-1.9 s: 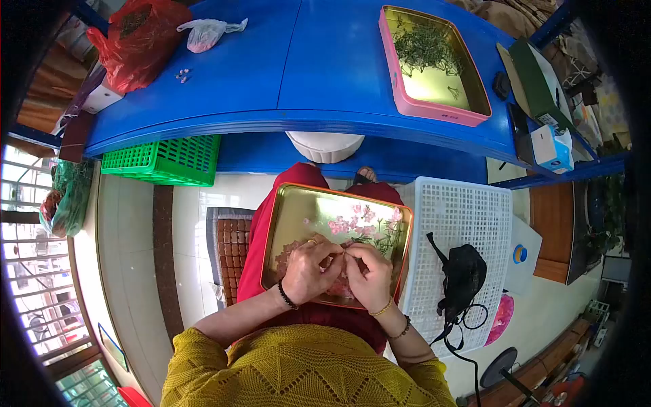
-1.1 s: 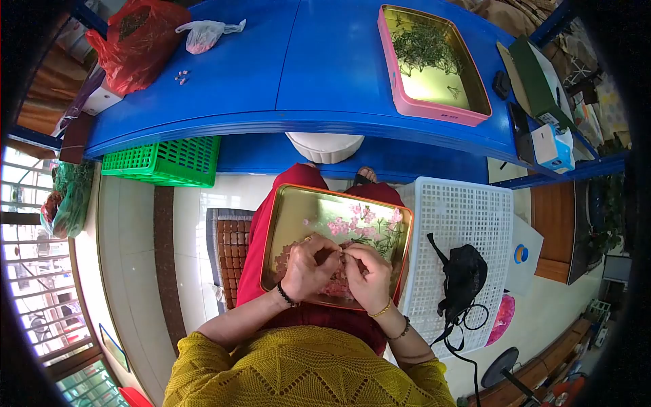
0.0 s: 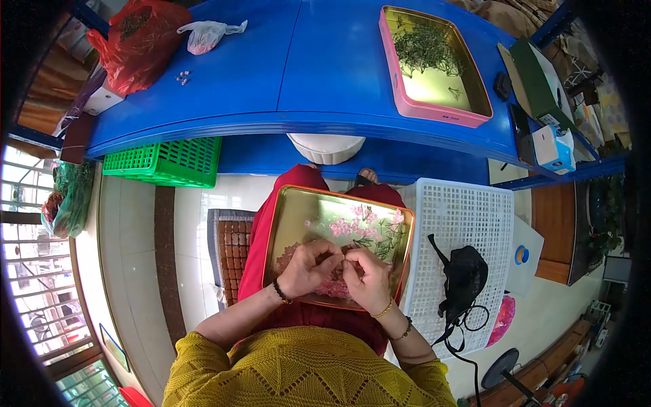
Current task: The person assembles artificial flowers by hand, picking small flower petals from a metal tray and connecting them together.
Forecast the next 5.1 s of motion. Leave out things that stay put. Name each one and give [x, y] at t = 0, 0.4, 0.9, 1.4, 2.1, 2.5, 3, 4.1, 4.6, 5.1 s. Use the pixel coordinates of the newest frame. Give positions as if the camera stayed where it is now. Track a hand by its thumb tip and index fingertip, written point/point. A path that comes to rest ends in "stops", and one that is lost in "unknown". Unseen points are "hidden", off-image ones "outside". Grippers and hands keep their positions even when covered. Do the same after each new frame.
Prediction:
artificial flower sprig with green stem: [345, 254] [349, 249] [352, 248] [358, 240] [341, 252] [348, 251] [348, 248] [350, 247] [349, 250] [364, 244]
left hand: [338, 259]/[340, 257] [338, 259]/[344, 251] [339, 260]/[342, 256] [338, 256]/[343, 254] [332, 262]/[334, 257] [331, 239]/[333, 224] [327, 236]/[326, 233] [340, 249]/[341, 248] [343, 252]/[342, 251] [347, 237]/[348, 231]
right hand: [345, 262]/[347, 259] [348, 258]/[348, 257] [356, 249]/[353, 251] [360, 246]/[361, 239] [343, 264]/[345, 260] [351, 260]/[355, 261] [354, 254]/[353, 255] [355, 258]/[358, 257] [351, 261]/[355, 260] [367, 253]/[369, 251]

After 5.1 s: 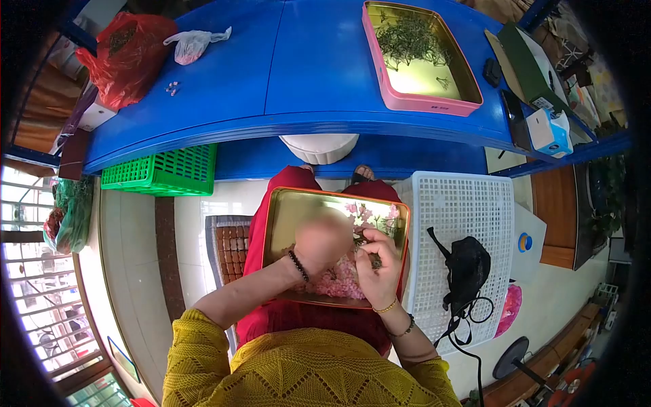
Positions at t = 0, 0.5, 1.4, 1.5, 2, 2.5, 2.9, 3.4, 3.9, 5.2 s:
artificial flower sprig with green stem: [359, 241] [353, 240] [352, 245] [352, 246] [351, 247] [351, 246] [349, 247] [347, 248] [345, 250] [341, 251]
left hand: [342, 236]/[343, 230] [346, 241]/[346, 243] [346, 251]/[349, 249] [345, 252]/[346, 249] [344, 252]/[345, 249] [342, 255]/[343, 251] [343, 256]/[341, 253] [341, 257]/[341, 255] [339, 258]/[337, 255] [332, 261]/[333, 252]
right hand: [362, 250]/[364, 249] [353, 256]/[358, 254] [353, 256]/[357, 254] [352, 257]/[357, 255] [353, 257]/[358, 257] [353, 258]/[358, 258] [352, 259]/[357, 259] [351, 259]/[355, 259] [350, 258]/[353, 259] [346, 258]/[349, 257]

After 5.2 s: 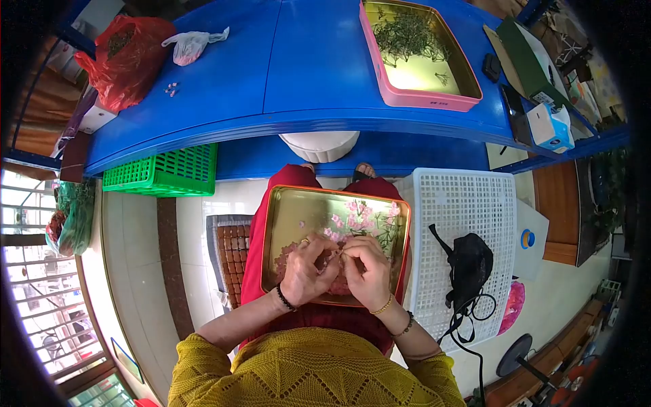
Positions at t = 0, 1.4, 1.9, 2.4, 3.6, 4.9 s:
left hand: [333, 259]/[333, 250] [333, 249]/[335, 254] [331, 254]/[335, 249] [329, 254]/[334, 249] [333, 255]/[336, 252] [325, 244]/[322, 236]

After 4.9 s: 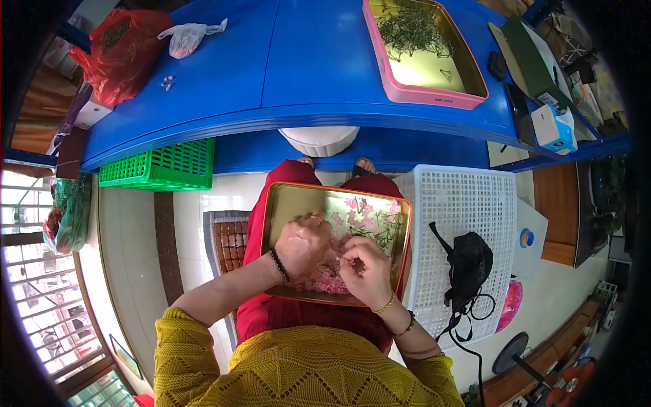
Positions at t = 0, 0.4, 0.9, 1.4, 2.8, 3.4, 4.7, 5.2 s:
small pink flower petal: hidden [338, 236] [343, 244] [344, 245] [347, 248] hidden hidden hidden
left hand: [324, 243]/[322, 235] [336, 234]/[334, 233] [341, 248]/[342, 245] [341, 248]/[342, 248] [342, 252]/[341, 248] [342, 255]/[341, 251] [339, 256]/[341, 251] [336, 254]/[338, 248]

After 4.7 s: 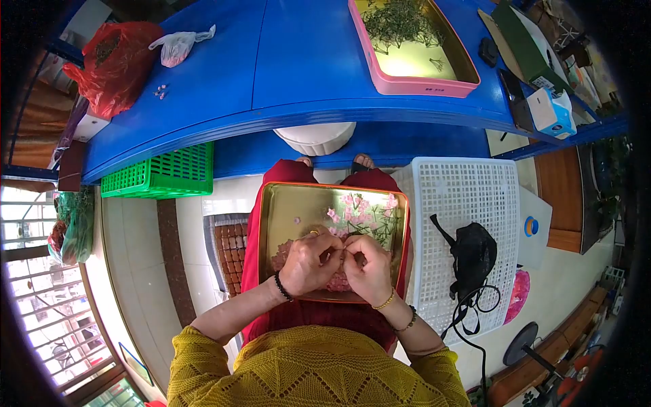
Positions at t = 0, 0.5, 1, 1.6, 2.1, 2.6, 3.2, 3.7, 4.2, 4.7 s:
left hand: [336, 252]/[337, 247] [334, 251]/[335, 244] [333, 245]/[335, 247] [336, 245]/[338, 248] [332, 247]/[337, 243] [328, 245]/[331, 242] [346, 263]/[346, 256] [347, 260]/[347, 253] [338, 253]/[339, 249] [330, 259]/[336, 258]
right hand: [348, 254]/[351, 252] [346, 251]/[349, 249] [344, 250]/[346, 248] [342, 252]/[343, 247] [343, 251]/[344, 247] [351, 242]/[347, 239] [358, 238]/[357, 232] [359, 238]/[359, 234] [345, 248]/[347, 240] [341, 256]/[341, 251]

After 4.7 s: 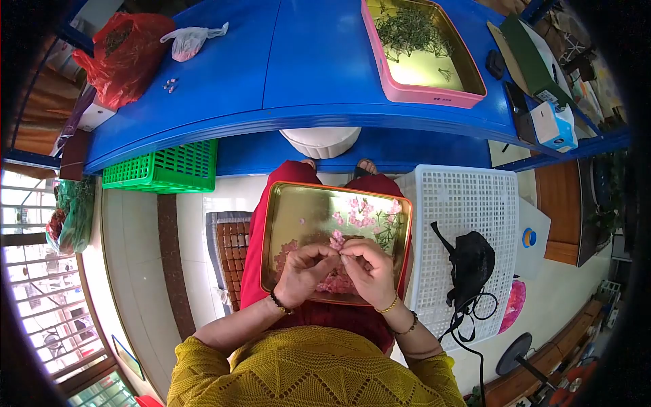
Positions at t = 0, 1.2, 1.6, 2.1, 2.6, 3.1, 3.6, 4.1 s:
artificial flower sprig with green stem: [338, 242] [351, 243] [351, 238] [350, 242] stops
small pink flower petal: hidden hidden [345, 232] [348, 241] [353, 245] [352, 247] [351, 246] hidden
left hand: [334, 260]/[339, 260] [333, 232]/[336, 224] [339, 231]/[338, 228] [341, 243]/[342, 241] [345, 247]/[347, 245] [346, 249]/[348, 245] [344, 249]/[345, 244] [343, 251]/[344, 248]
right hand: [345, 258]/[345, 253] [354, 253]/[358, 251] [353, 249]/[356, 245] [352, 253]/[356, 251] [355, 255]/[360, 253] [356, 256]/[359, 255] [355, 256]/[359, 254] [354, 250]/[357, 249]

